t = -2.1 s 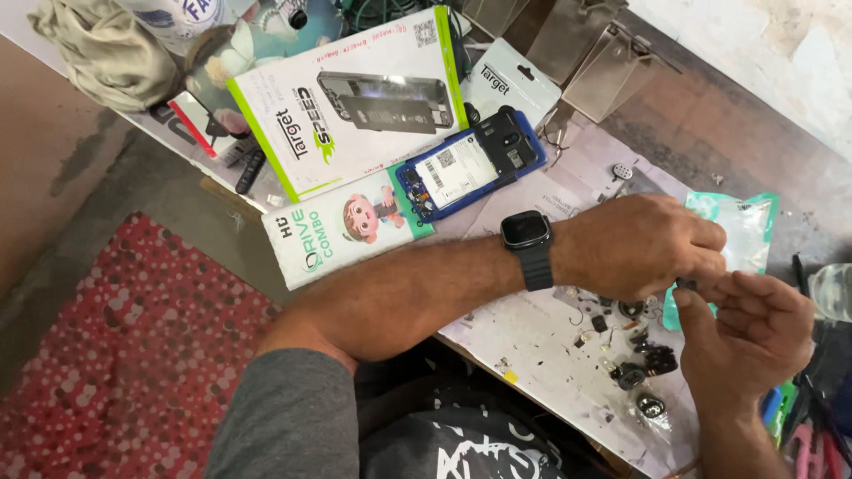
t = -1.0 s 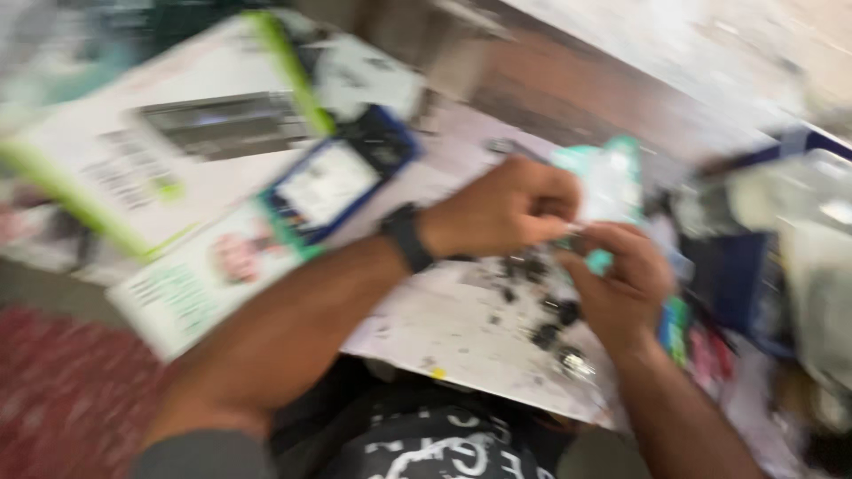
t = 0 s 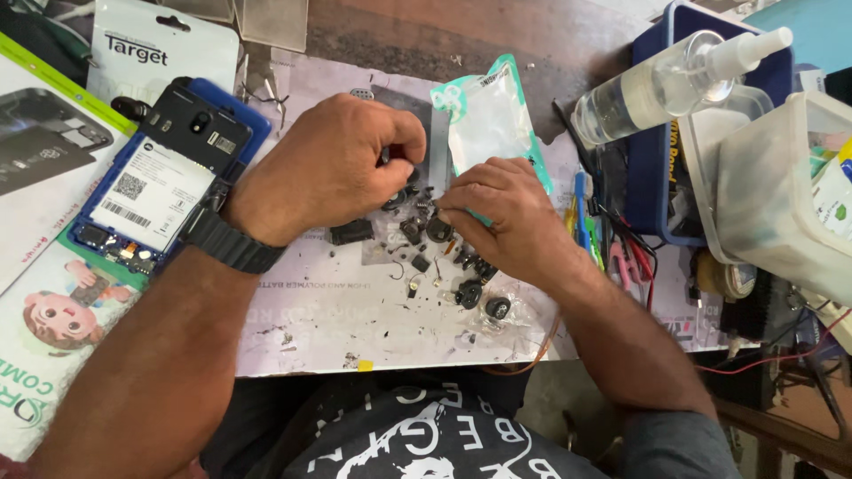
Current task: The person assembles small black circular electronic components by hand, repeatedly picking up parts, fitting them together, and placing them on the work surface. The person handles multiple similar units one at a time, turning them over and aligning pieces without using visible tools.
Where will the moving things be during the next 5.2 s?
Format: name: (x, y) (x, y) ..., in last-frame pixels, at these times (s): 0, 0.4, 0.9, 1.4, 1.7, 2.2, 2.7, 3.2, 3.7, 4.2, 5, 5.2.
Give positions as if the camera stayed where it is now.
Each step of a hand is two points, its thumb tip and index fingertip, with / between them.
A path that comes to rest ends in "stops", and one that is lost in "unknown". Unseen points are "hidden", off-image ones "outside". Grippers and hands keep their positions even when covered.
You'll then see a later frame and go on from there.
small black round speaker: hidden hidden hidden hidden hidden hidden hidden (429, 173) (449, 180) (468, 199) (458, 201) (456, 199)
small black round speaker: (439, 229) (439, 229) (438, 214) (451, 197) (451, 198) (450, 223) (443, 227) hidden hidden hidden hidden hidden
small black and silver round speaker: (385, 157) (394, 167) (405, 180) (396, 174) (391, 170) (399, 173) (406, 176) (387, 179) (393, 178) (400, 187) (412, 202) (413, 201)
left hand: (402, 160)/(412, 159) (390, 164)/(402, 163) (428, 196)/(438, 183) (439, 199)/(439, 197) (436, 204)/(443, 197) (399, 181)/(407, 180) (404, 185)/(414, 171) (391, 190)/(397, 178) (419, 196)/(421, 168) (464, 226)/(453, 196) (460, 224)/(471, 190) (455, 215)/(471, 181)
right hand: (444, 218)/(443, 204) (445, 236)/(441, 217) (452, 220)/(455, 206) (463, 215)/(460, 191) (460, 210)/(467, 184) (467, 232)/(458, 220) (456, 239)/(447, 225) (429, 190)/(432, 170) (447, 187)/(457, 178) (472, 194)/(489, 194) (471, 213)/(472, 208) (464, 215)/(460, 210)

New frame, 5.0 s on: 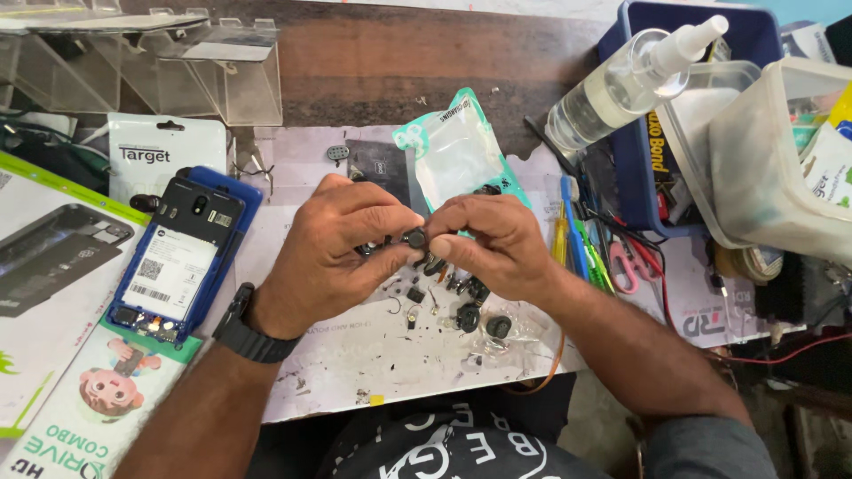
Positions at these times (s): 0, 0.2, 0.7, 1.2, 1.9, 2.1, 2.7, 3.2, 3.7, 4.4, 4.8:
small black round speaker: (415, 238) (417, 235) (421, 241) (425, 239) (421, 244) (418, 242) (418, 240) (419, 240) (417, 236) (423, 231) (406, 216)
small black and silver round speaker: (366, 247) (367, 246) (370, 242) (375, 246) (367, 241) (366, 238) (365, 237) (362, 238) (362, 231) (374, 230) (359, 219)
left hand: (418, 260)/(417, 228) (414, 252)/(417, 220) (420, 254)/(418, 230) (423, 251)/(421, 230) (417, 254)/(417, 229) (411, 250)/(412, 228) (410, 249)/(416, 229) (411, 248)/(408, 214) (409, 242)/(403, 212) (418, 240)/(409, 214) (400, 228)/(388, 200)
right hand: (433, 246)/(434, 241) (432, 247)/(430, 242) (437, 239)/(429, 245) (433, 236)/(438, 237) (443, 227)/(438, 240) (437, 244)/(429, 241) (433, 243)/(434, 247) (437, 241)/(440, 239) (444, 238)/(444, 237) (434, 240)/(439, 244) (434, 247)/(439, 248)

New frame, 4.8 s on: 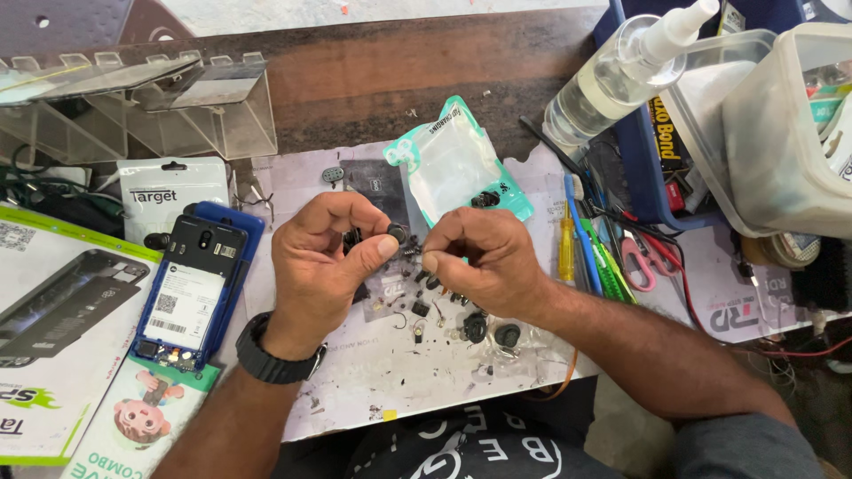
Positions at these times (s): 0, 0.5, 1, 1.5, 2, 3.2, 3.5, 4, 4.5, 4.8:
small black round speaker: (397, 233) (413, 245) (411, 242) (413, 241) (419, 240) (420, 243) (419, 248) (417, 249) (421, 245) (413, 251)
small black and silver round speaker: (351, 239) (361, 253) (360, 248) (358, 249) (363, 255) hidden hidden hidden hidden hidden
left hand: (392, 244)/(377, 219) (408, 253)/(392, 233) (406, 251)/(389, 228) (409, 249)/(391, 228) (412, 250)/(405, 235) (404, 252)/(406, 237) (401, 255)/(410, 247) (404, 251)/(406, 249) (410, 258)/(405, 242) (406, 253)/(406, 238)
right hand: (430, 260)/(434, 261) (430, 250)/(434, 256) (432, 253)/(432, 255) (434, 251)/(432, 247) (435, 250)/(434, 243) (436, 254)/(434, 241) (432, 264)/(427, 245) (431, 264)/(430, 237) (431, 261)/(432, 232) (429, 261)/(427, 240)

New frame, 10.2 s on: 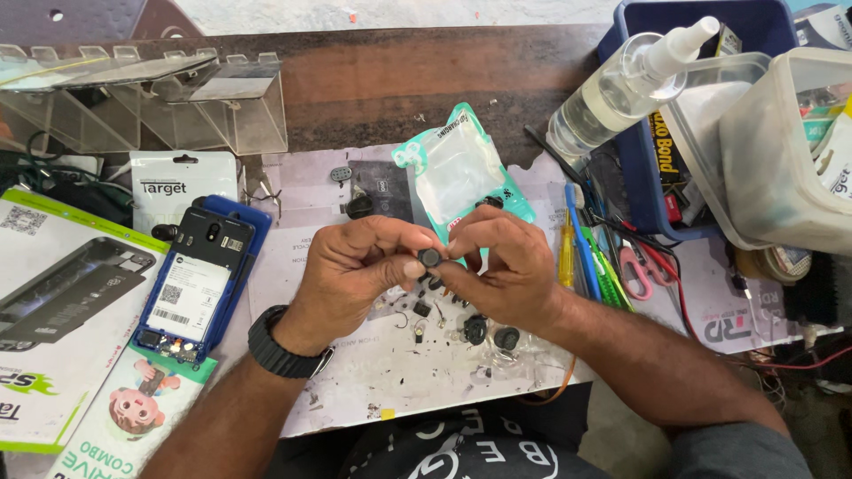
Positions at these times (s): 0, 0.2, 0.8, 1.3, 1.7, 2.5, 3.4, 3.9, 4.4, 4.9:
left hand: (417, 266)/(424, 245) (415, 269)/(420, 250) (422, 274)/(417, 254) (426, 273)/(417, 260) (423, 271)/(415, 262) (429, 257)/(424, 245) (421, 266)/(426, 254) (414, 262)/(419, 250) (417, 268)/(422, 256) (408, 247)/(409, 235)
right hand: (437, 268)/(454, 246) (436, 272)/(454, 246) (437, 270)/(447, 244) (437, 265)/(444, 246) (437, 267)/(442, 248) (449, 251)/(447, 255) (449, 258)/(450, 268) (475, 228)/(471, 238) (443, 255)/(440, 253) (433, 277)/(440, 252)

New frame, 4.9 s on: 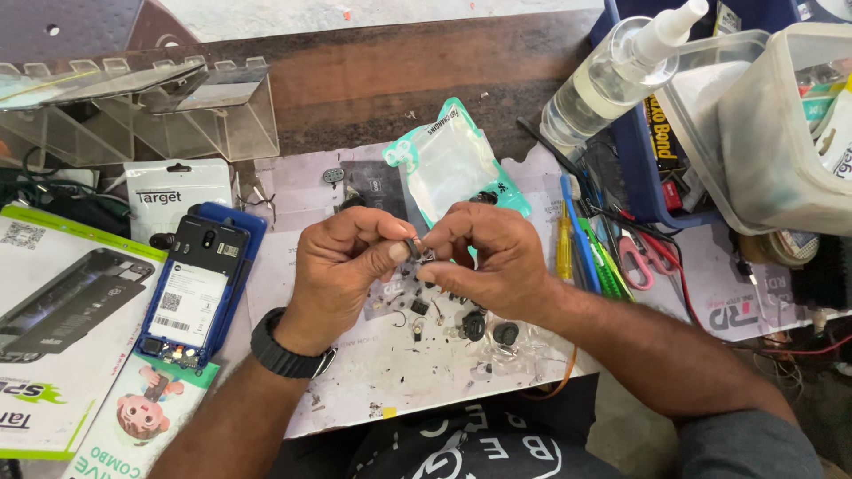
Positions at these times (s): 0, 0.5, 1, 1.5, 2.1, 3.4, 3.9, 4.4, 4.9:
small black round speaker: (413, 249) (424, 256) (427, 255) (419, 263) (414, 251) (420, 257) (422, 258) stops
left hand: (400, 247)/(400, 235) (416, 265)/(416, 240) (421, 263)/(422, 245) (410, 262)/(413, 246) (402, 257)/(403, 241) (416, 271)/(412, 249) (418, 272)/(414, 250) (418, 273)/(414, 249) (420, 279)/(421, 252)
right hand: (425, 276)/(431, 251) (433, 262)/(438, 253) (431, 262)/(442, 257) (433, 275)/(443, 265) (429, 272)/(430, 253) (431, 263)/(438, 258) (428, 262)/(444, 241) (430, 262)/(440, 252) (434, 273)/(434, 262)

